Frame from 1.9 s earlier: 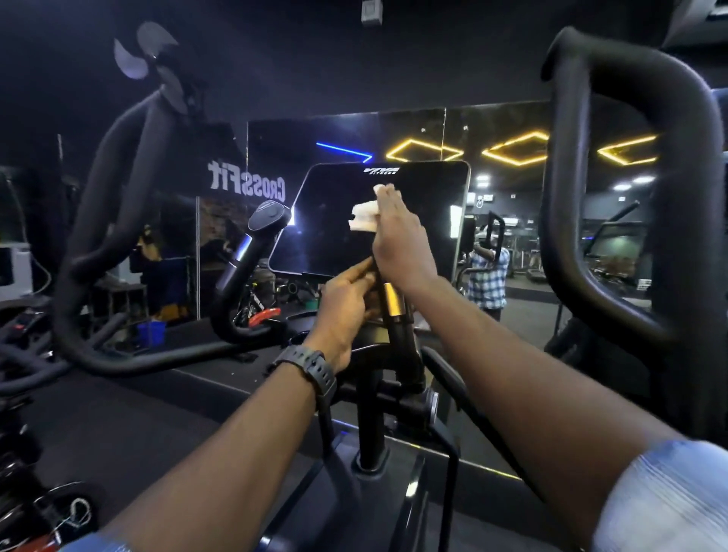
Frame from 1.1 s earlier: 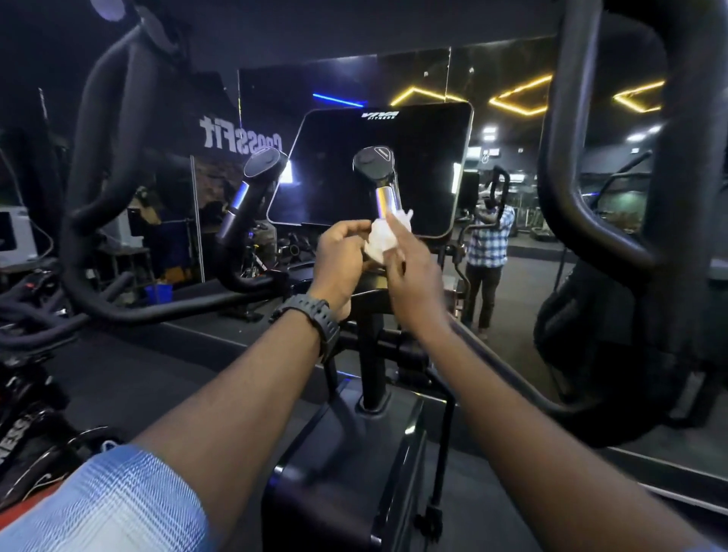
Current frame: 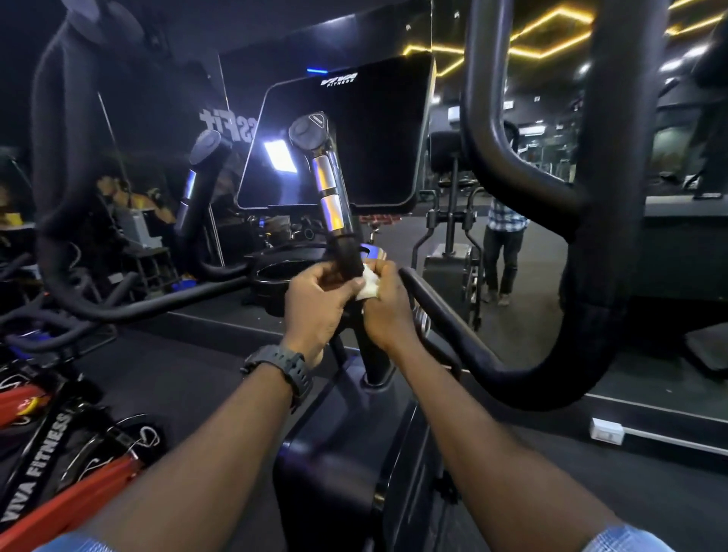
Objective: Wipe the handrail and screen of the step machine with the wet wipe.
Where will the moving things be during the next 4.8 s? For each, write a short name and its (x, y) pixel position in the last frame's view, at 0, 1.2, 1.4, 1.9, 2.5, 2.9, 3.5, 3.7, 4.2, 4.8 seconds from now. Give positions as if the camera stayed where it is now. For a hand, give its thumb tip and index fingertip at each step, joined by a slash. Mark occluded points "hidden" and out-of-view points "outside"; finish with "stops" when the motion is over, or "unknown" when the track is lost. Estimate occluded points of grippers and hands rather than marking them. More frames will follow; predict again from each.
white wet wipe: (367, 282) (377, 295) (372, 298) (365, 299) (383, 262) (366, 277) (285, 272) (293, 269) (309, 266) (307, 267)
left hand: (362, 281)/(357, 267) (347, 290)/(355, 290) (345, 290)/(358, 284) (340, 284)/(353, 280) (341, 278)/(351, 273) (342, 280)/(350, 277) (275, 299)/(283, 289) (263, 305)/(279, 279) (269, 287)/(280, 271) (269, 288)/(276, 270)
right hand: (369, 286)/(365, 276) (378, 282)/(364, 271) (373, 284)/(365, 271) (372, 289)/(365, 275) (366, 244)/(352, 274) (361, 288)/(359, 269) (286, 283)/(285, 277) (300, 269)/(305, 277) (329, 268)/(322, 257) (322, 288)/(324, 260)

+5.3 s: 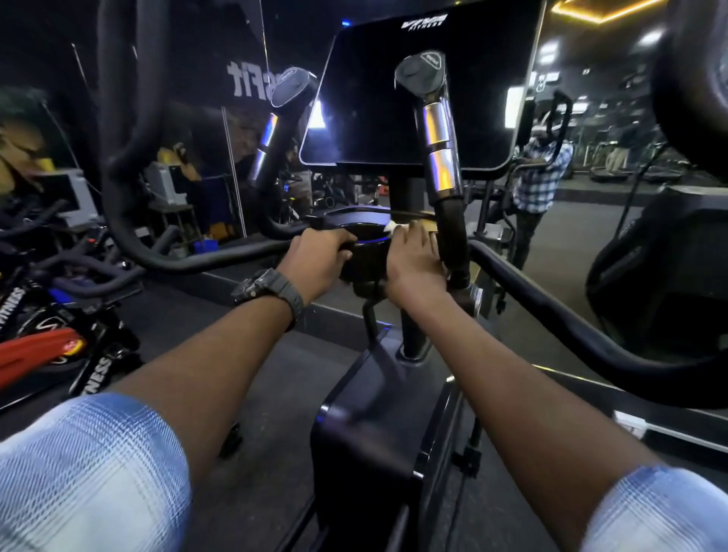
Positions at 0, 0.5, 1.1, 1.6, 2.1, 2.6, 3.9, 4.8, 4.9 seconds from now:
white wet wipe: (394, 228) (375, 236) (379, 232) (352, 237) (374, 233) (381, 240) (309, 231) (357, 236) (377, 232)
left hand: (347, 249)/(352, 233) (349, 250)/(353, 233) (342, 254)/(354, 235) (332, 271)/(356, 238) (330, 278)/(352, 234) (328, 277)/(348, 228) (306, 237)/(316, 226) (324, 238)/(328, 217) (324, 240)/(329, 218)
right hand: (391, 275)/(402, 230) (378, 283)/(381, 233) (373, 276)/(386, 229) (351, 278)/(360, 234) (364, 289)/(379, 233) (377, 270)/(387, 232) (316, 229)/(321, 227) (361, 236)/(364, 236) (382, 229)/(396, 221)

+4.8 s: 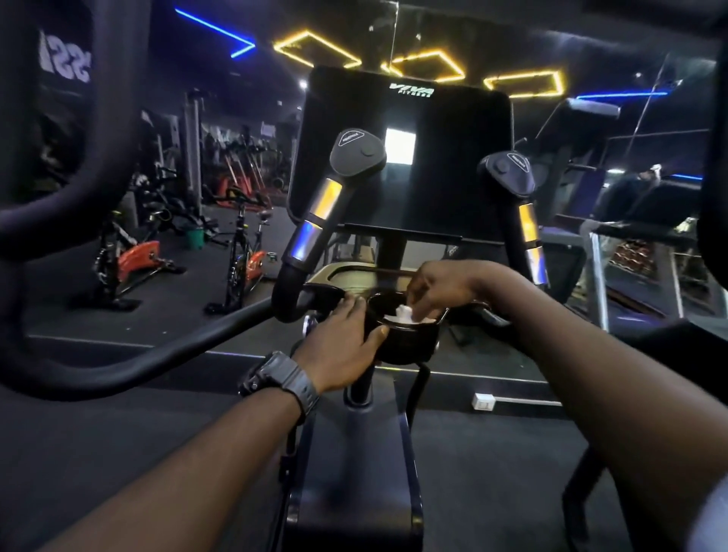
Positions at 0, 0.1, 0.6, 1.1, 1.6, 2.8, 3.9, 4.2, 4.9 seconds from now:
white wet wipe: (406, 315) (412, 305) (441, 281) (365, 288) (349, 270) hidden (414, 315) (397, 321) (323, 282)
left hand: (383, 324)/(361, 292) (382, 326)/(361, 293) (383, 326)/(362, 292) (390, 318)/(360, 289) (390, 319)/(359, 291) (407, 313)/(353, 287) (402, 307)/(358, 300) (377, 321)/(373, 328) (312, 253)/(310, 222)
right hand: (414, 316)/(414, 314) (424, 304)/(428, 292) (455, 285)/(456, 279) (379, 285)/(361, 285) (356, 270)/(356, 265) (412, 277)/(416, 268) (424, 309)/(427, 307) (408, 324)/(398, 320) (325, 276)/(322, 279)

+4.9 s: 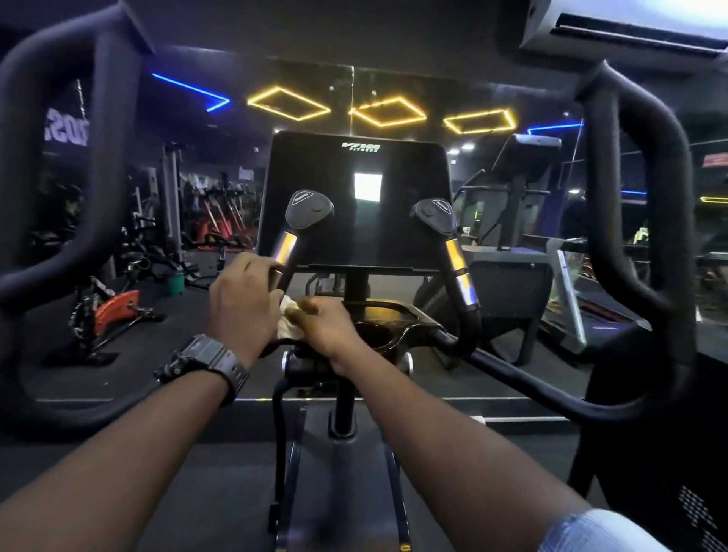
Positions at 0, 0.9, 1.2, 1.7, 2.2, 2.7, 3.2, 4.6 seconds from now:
white wet wipe: (288, 319) hidden hidden (270, 335) (269, 318) (264, 269) (272, 228) (256, 266)
left hand: (274, 295)/(272, 269) (264, 333)/(260, 305) (261, 336)/(264, 322) (260, 338)/(259, 314) (249, 319)/(258, 317) (236, 318)/(252, 315) (246, 300)/(246, 287) (213, 303)/(232, 290)
right hand: (289, 313)/(287, 316) (280, 339)/(276, 331) (275, 337)/(264, 332) (266, 343)/(257, 339) (256, 323)/(257, 321) (276, 308)/(257, 259) (276, 260)/(272, 241) (273, 294)/(262, 272)

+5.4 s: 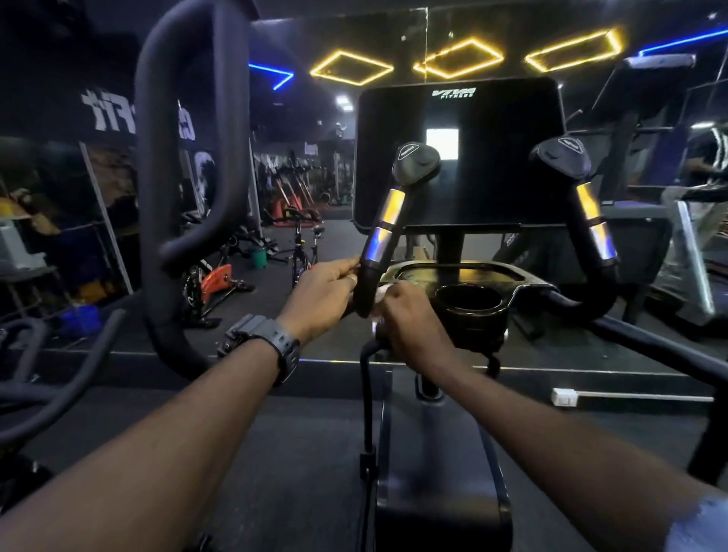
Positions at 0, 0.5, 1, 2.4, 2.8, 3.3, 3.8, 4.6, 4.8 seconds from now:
white wet wipe: (383, 294) (372, 313) (374, 296) (381, 173) (391, 190) (265, 127) (201, 209) (197, 112) (203, 88)
left hand: (351, 277)/(371, 257) (350, 288)/(370, 258) (349, 285)/(373, 268) (374, 249)/(378, 247) (379, 233)/(383, 238) (262, 137)/(275, 146) (168, 264)/(179, 220) (159, 261)/(187, 232) (157, 259)/(187, 226)
right hand: (379, 315)/(377, 304) (360, 315)/(354, 303) (374, 291)/(363, 283) (390, 202)/(373, 186) (408, 205)/(373, 179) (275, 141)/(257, 111) (217, 222)/(208, 213) (195, 140)/(193, 93) (194, 127)/(202, 83)

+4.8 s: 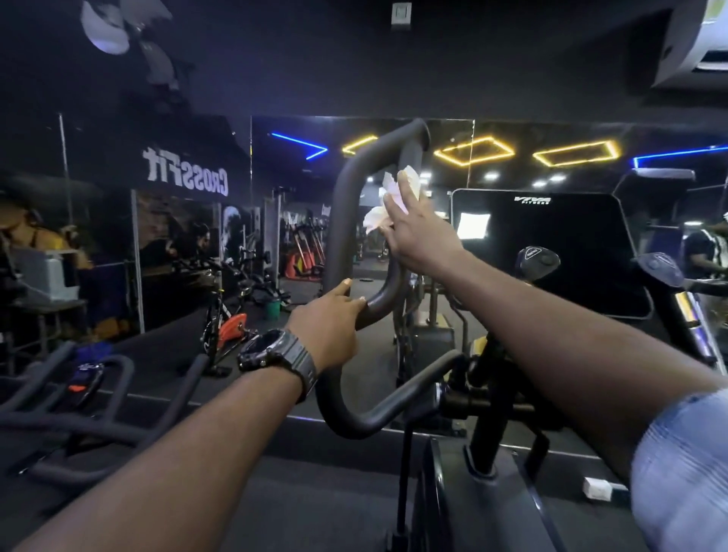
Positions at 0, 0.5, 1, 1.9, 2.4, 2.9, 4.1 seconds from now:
white wet wipe: (392, 198) (400, 184) (394, 212) (391, 217) (386, 210) (389, 191) (422, 182)
left hand: (348, 325)/(364, 298) (355, 333)/(364, 292) (362, 335)/(366, 289) (364, 318)/(363, 304) (351, 236)/(356, 212) (356, 212)/(354, 192) (394, 167)/(397, 144)
right hand: (383, 225)/(387, 193) (390, 205)/(416, 167) (388, 213)/(395, 195) (395, 228)/(393, 189) (403, 217)/(401, 199) (403, 195)/(400, 182) (409, 196)/(395, 194)

